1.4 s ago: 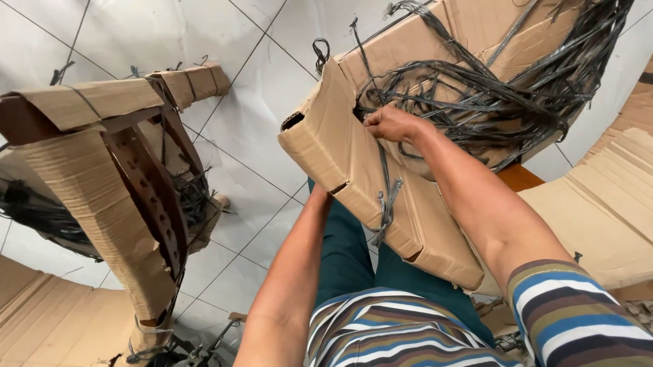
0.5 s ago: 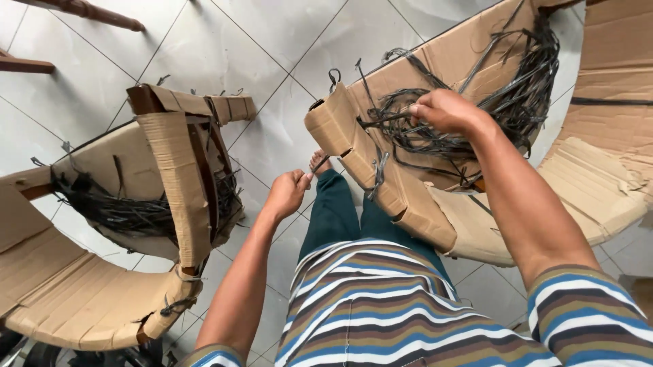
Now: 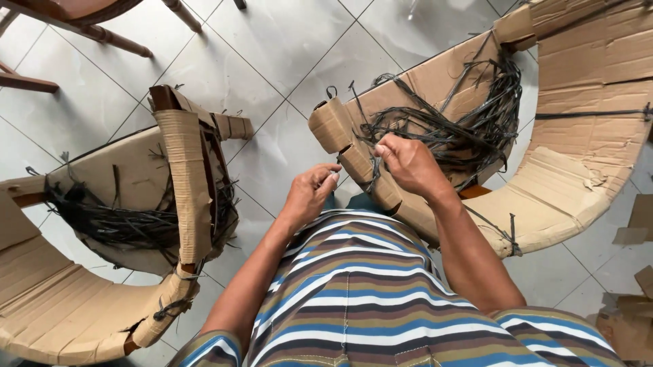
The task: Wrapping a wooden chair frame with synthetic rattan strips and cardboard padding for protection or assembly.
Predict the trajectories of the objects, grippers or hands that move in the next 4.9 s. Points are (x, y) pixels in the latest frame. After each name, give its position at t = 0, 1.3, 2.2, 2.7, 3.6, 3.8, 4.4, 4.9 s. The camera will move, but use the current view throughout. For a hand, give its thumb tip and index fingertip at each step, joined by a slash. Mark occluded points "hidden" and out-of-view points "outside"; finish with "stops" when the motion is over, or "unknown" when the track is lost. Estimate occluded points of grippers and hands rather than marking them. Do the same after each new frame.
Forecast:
black synthetic rattan strip: (371, 153) (342, 112) (344, 110) (350, 113) (345, 113) (343, 105) (367, 122) (352, 117)
left hand: (336, 176)/(334, 187) (340, 106)/(344, 112) (343, 108)/(346, 111) (340, 106)/(341, 116) (339, 108)/(338, 118) (339, 114)/(339, 118) (339, 108)/(337, 111) (352, 120)/(356, 126)
right hand: (377, 148)/(376, 154) (349, 114)/(347, 121) (350, 97)/(342, 85) (361, 98)/(360, 108) (355, 121)/(347, 109) (344, 109)/(345, 103) (375, 98)/(377, 99) (353, 107)/(354, 105)

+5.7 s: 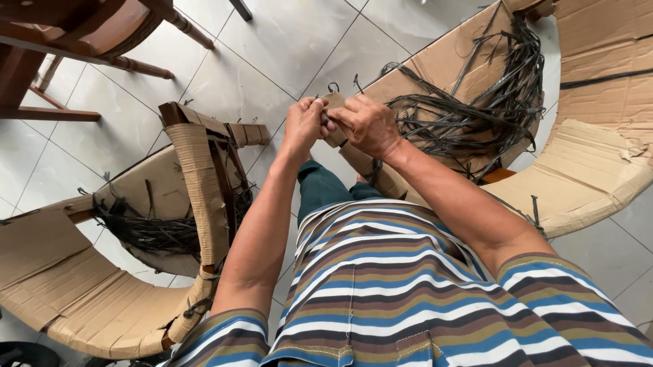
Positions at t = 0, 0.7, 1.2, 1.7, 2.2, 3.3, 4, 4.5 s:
black synthetic rattan strip: (325, 118) (327, 124) (333, 120) (337, 117) (340, 114) (327, 112) stops
left hand: (322, 102)/(328, 104) (332, 127)/(326, 124) (308, 131)/(309, 143) (299, 120)/(306, 131) (319, 106)/(321, 105) (322, 105)/(327, 105) (328, 119)/(320, 103) (323, 117)/(326, 115)
right hand: (333, 116)/(332, 116) (334, 118)/(328, 123) (354, 109)/(353, 112) (365, 107)/(364, 110) (369, 94)/(368, 102) (333, 110)/(330, 107) (334, 116)/(330, 111) (335, 112)/(330, 115)

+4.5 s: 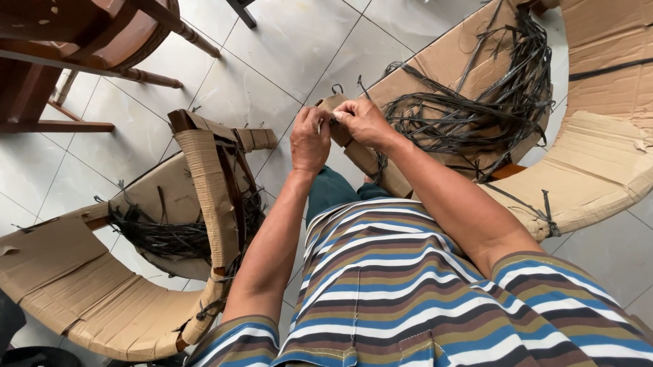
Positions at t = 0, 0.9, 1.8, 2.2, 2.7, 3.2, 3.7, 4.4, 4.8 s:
black synthetic rattan strip: hidden hidden hidden hidden hidden hidden (443, 109) (378, 164) (350, 189)
left hand: (325, 120)/(326, 118) (320, 126)/(321, 124) (315, 201)/(313, 203) (378, 146)/(375, 142) (389, 121)/(381, 128) (387, 119)/(379, 128) (386, 118)/(380, 125) (359, 134)/(380, 147) (216, 189)/(235, 195)
right hand: (335, 114)/(331, 117) (342, 107)/(343, 109) (435, 114)/(430, 117) (442, 147)/(441, 145) (442, 154)/(444, 147) (418, 134)/(420, 128) (444, 109)/(443, 103) (391, 175)/(382, 163) (458, 189)/(457, 201)

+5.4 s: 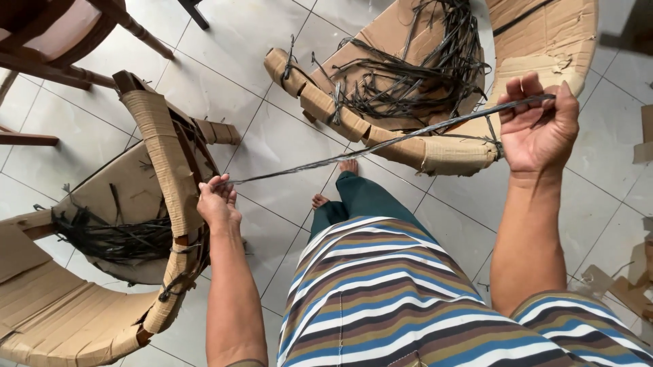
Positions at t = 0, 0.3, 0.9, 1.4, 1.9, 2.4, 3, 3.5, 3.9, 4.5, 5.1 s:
black synthetic rattan strip: (372, 149) (396, 177) (401, 128) (487, 108) (526, 79) (389, 99) (374, 120) (393, 98) (399, 103) (398, 131) (401, 120)
left hand: (201, 187)/(219, 178) (262, 176)/(264, 166) (374, 120)/(385, 137) (440, 141)/(440, 149) (378, 162)/(385, 174) (353, 157)/(352, 159) (355, 168)/(358, 173) (347, 166)/(352, 179) (366, 173)/(371, 182) (391, 128)/(396, 130) (399, 133)/(399, 129)
right hand: (558, 86)/(547, 96) (418, 110)/(424, 125) (428, 124)/(419, 130) (532, 83)/(522, 86) (472, 26)/(472, 29) (389, 98)/(395, 104) (372, 114)/(379, 118) (413, 71)/(422, 81) (430, 88)/(429, 99) (409, 128)/(411, 134) (411, 95)/(402, 94)

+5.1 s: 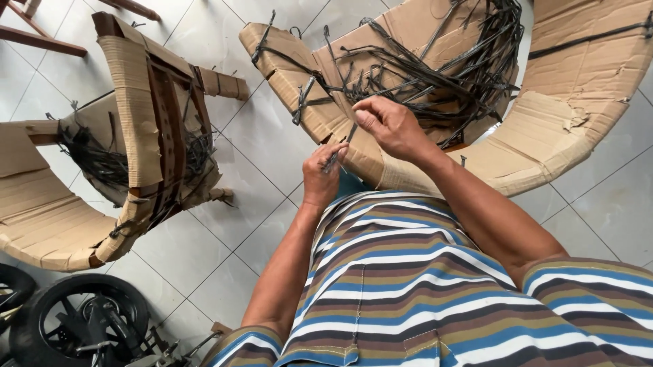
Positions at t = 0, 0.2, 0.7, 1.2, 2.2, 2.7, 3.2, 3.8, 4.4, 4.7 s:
black synthetic rattan strip: (348, 137) (339, 152) (344, 140) (332, 142) (340, 142) stops
left hand: (346, 148)/(349, 144) (348, 149)/(348, 145) (343, 142)/(343, 144) (335, 137)/(340, 146) (333, 131)/(331, 113) (351, 158)/(337, 155) (340, 156)/(336, 162) (336, 172)/(336, 178) (332, 152)/(329, 164) (343, 161)/(332, 157)
right hand: (357, 115)/(353, 110) (342, 141)/(337, 140) (352, 125)/(356, 132) (344, 147)/(343, 136) (338, 148)/(342, 150) (341, 149)/(340, 151) (339, 150)/(339, 154) (353, 132)/(359, 139) (349, 125)/(355, 132) (346, 125)/(353, 131)

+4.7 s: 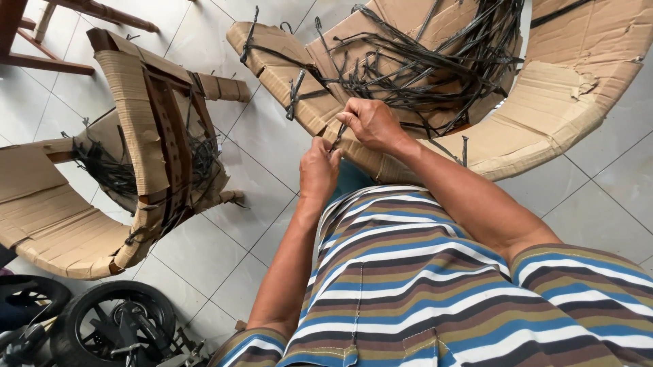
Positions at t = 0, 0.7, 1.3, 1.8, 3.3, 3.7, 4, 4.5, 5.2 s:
left hand: (340, 152)/(329, 150) (333, 156)/(333, 159) (342, 138)/(340, 128) (339, 133)/(340, 131) (333, 126)/(336, 130) stops
right hand: (339, 115)/(347, 121) (350, 117)/(354, 126) (345, 117)/(350, 123) (347, 130)/(328, 120) (340, 128)/(343, 131) (345, 127)/(336, 117) (340, 129)/(341, 131) (346, 103)/(337, 114) (349, 113)/(348, 114)

